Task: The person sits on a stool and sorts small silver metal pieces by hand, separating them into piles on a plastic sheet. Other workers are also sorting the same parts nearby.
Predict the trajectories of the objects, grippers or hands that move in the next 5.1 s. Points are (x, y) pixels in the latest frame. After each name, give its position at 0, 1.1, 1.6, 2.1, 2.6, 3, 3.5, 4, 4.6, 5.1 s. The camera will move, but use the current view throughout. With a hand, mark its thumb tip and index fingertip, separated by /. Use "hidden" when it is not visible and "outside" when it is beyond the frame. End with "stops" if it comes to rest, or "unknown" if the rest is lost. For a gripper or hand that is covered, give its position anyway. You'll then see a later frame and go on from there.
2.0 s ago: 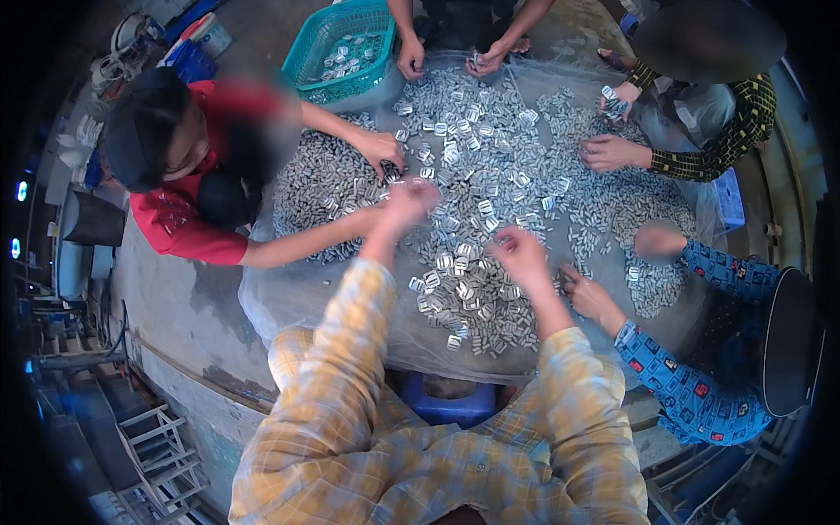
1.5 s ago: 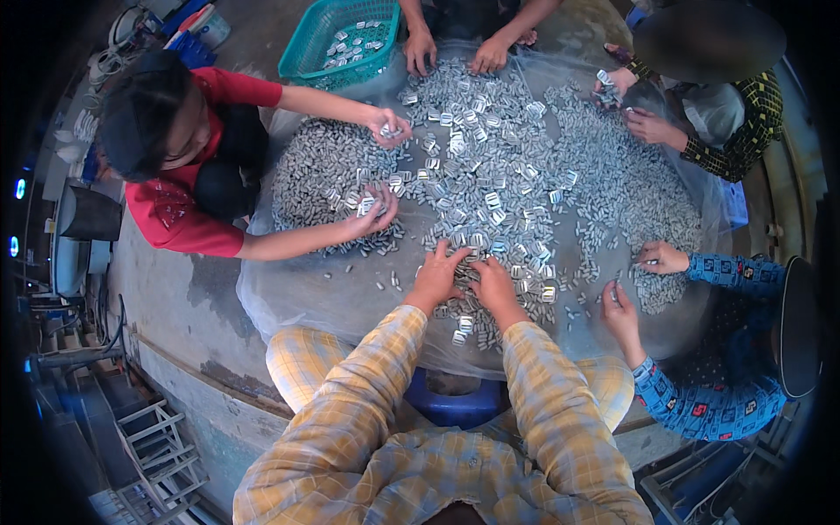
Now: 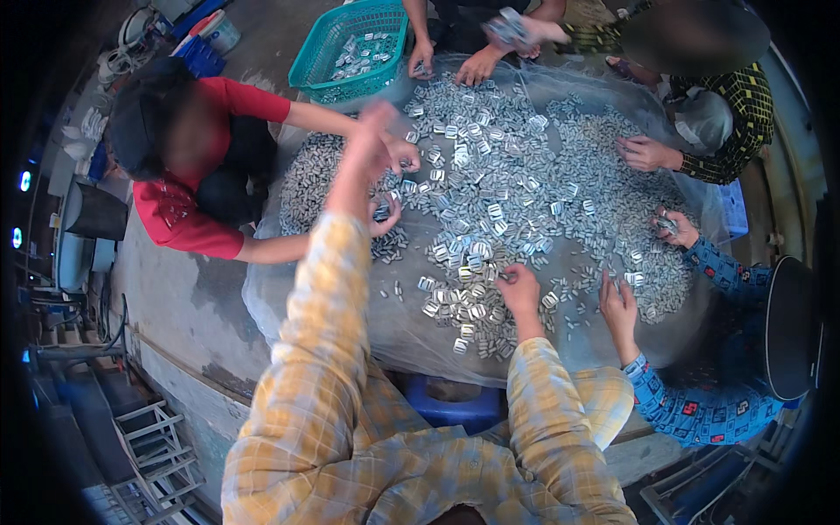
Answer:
left hand: (391, 126)/(397, 132) (442, 257)/(446, 248) (431, 244)/(458, 250) (432, 241)/(467, 246) (425, 245)/(452, 242) (423, 236)/(439, 238) (340, 91)/(360, 92) (448, 322)/(459, 274) (446, 308)/(442, 283) (453, 292)/(450, 266)
right hand: (497, 281)/(507, 274) (490, 257)/(492, 250) (475, 256)/(471, 251) (471, 254)/(471, 250) (463, 250)/(461, 244) (482, 246)/(474, 242) (501, 277)/(509, 276) (468, 318)/(473, 288) (467, 302)/(470, 287) (503, 269)/(491, 268)

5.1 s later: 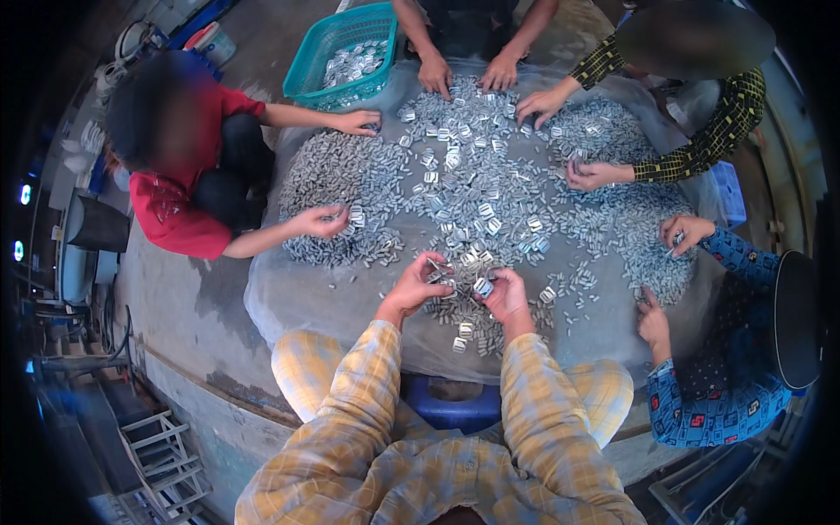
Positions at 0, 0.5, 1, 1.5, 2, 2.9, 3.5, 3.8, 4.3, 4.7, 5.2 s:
handful of silver metal buckles: (459, 281) (456, 276) (458, 276) (407, 187) hidden hidden hidden hidden hidden hidden hidden
left hand: (448, 292)/(444, 266) (426, 262)/(445, 256) (438, 263)/(451, 257) (379, 168)/(398, 161) (413, 219)/(412, 205) (455, 298)/(450, 287) (468, 331)/(455, 322) (460, 345)/(460, 333) (459, 316)/(459, 302) (467, 304)/(462, 299) (462, 341)/(468, 326)
right hand: (497, 267)/(486, 266) (485, 260)/(474, 263) (470, 256)/(456, 253) (543, 291)/(560, 294) (533, 285)/(538, 284) (508, 294)/(517, 288) (517, 307)/(522, 302) (500, 315)/(512, 310) (514, 335)/(526, 324) (522, 324)/(534, 323) (510, 339)/(526, 335)

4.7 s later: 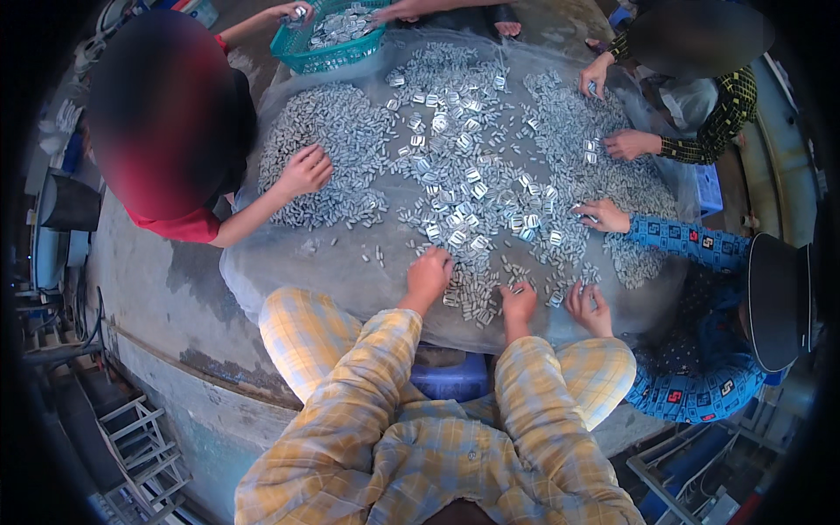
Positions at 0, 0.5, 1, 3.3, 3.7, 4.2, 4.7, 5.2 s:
handful of silver metal buckles: hidden hidden (431, 270) hidden hidden (441, 228) (415, 226) (413, 211)
left hand: (452, 268)/(447, 263) (446, 306)/(452, 290) (440, 261)/(442, 253) (432, 202)/(436, 188) (436, 226)/(449, 220) (454, 237)/(448, 229) (420, 227)/(414, 223) (424, 212)/(420, 207)
right hand: (504, 291)/(516, 290) (494, 306)/(509, 301) (484, 308)/(493, 299) (468, 261)/(478, 260) (514, 251)/(515, 245) (501, 249)/(511, 252) (487, 249)/(493, 244) (472, 250)/(482, 243)

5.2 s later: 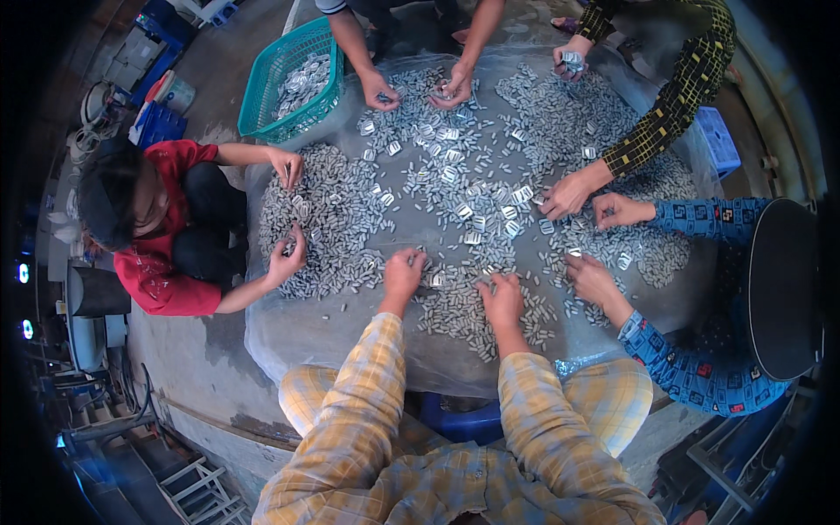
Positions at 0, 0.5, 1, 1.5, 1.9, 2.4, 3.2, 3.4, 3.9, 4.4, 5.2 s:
handful of silver metal buckles: (415, 260) (436, 280) (433, 280) (419, 289) (426, 292) (428, 311) (311, 77) hidden hidden hidden hidden
left hand: (426, 259)/(421, 254) (442, 290)/(439, 274) (434, 289)/(430, 276) (426, 301)/(415, 289) (433, 284)/(431, 277) (408, 303)/(431, 281) (308, 71)/(323, 66) (480, 211)/(476, 183) (440, 290)/(460, 270) (450, 299)/(445, 286) (455, 275)/(459, 260)
right hand: (482, 287)/(491, 277) (521, 266)/(518, 255) (498, 280)/(496, 268) (495, 288)/(499, 275) (488, 273)/(495, 268) (427, 314)/(436, 307) (499, 313)/(513, 297) (499, 314)/(513, 299) (498, 315)/(510, 307) (492, 286)/(506, 278) (484, 301)/(499, 290)

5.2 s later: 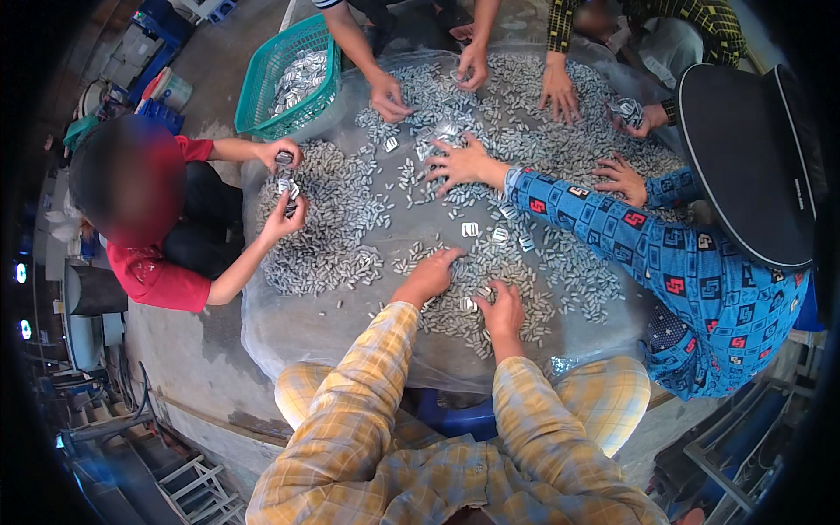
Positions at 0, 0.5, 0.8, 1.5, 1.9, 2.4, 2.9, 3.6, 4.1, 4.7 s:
handful of silver metal buckles: (487, 294) (500, 292) (489, 296) hidden hidden (504, 253) (494, 231) (447, 259) (282, 69) hidden
left hand: (451, 271)/(454, 256) (432, 266)/(425, 261) (449, 286)/(448, 268) (427, 301)/(415, 290) (425, 287)/(422, 275) (424, 285)/(414, 277) (434, 277)/(429, 263) (432, 253)/(445, 247) (222, 78)/(250, 75) (256, 258)/(265, 255)
right hand: (479, 297)/(495, 286) (503, 279)/(505, 280) (476, 296)/(488, 295) (501, 300)/(508, 300) (492, 324)/(505, 321) (504, 256)/(517, 254) (501, 229)/(502, 222) (449, 258)/(452, 252) (661, 355)/(669, 345) (537, 404)/(538, 402)

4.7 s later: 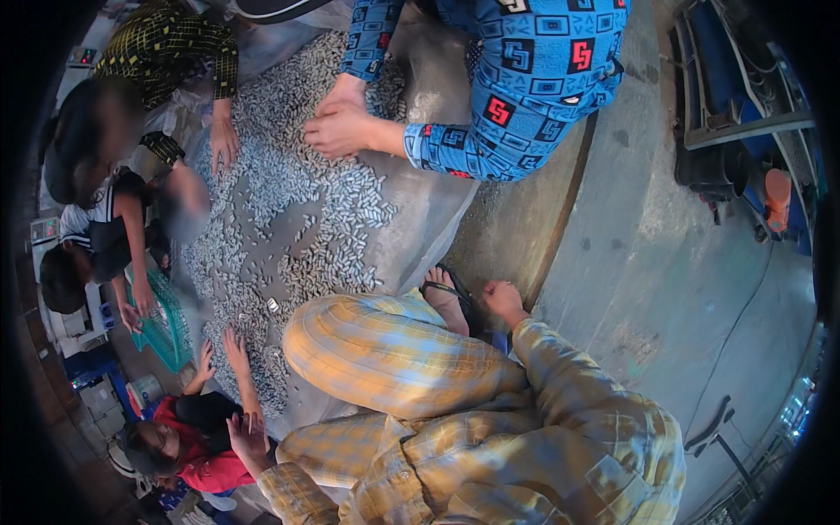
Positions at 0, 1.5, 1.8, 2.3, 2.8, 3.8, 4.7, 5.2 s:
translucent mesh sheet: (302, 217) (302, 217) (302, 217) (302, 217) (302, 217) (296, 246) (313, 248) (301, 260)
single silver metal buckle: (273, 306) (265, 311) (266, 324) hidden hidden hidden hidden hidden
left hand: (223, 420)/(232, 413) (291, 295)/(283, 297) (284, 303)/(282, 305) (171, 345)/(173, 332) (359, 363)/(334, 348) (314, 405)/(313, 399) (300, 387)/(296, 390) (328, 433)/(324, 449)
right hand: (486, 294)/(489, 291) (400, 230)/(400, 228) (293, 284)/(282, 283) (308, 244)/(299, 234) (486, 196)/(494, 200) (315, 203)/(322, 198) (280, 236)/(281, 232) (273, 232)/(283, 226)

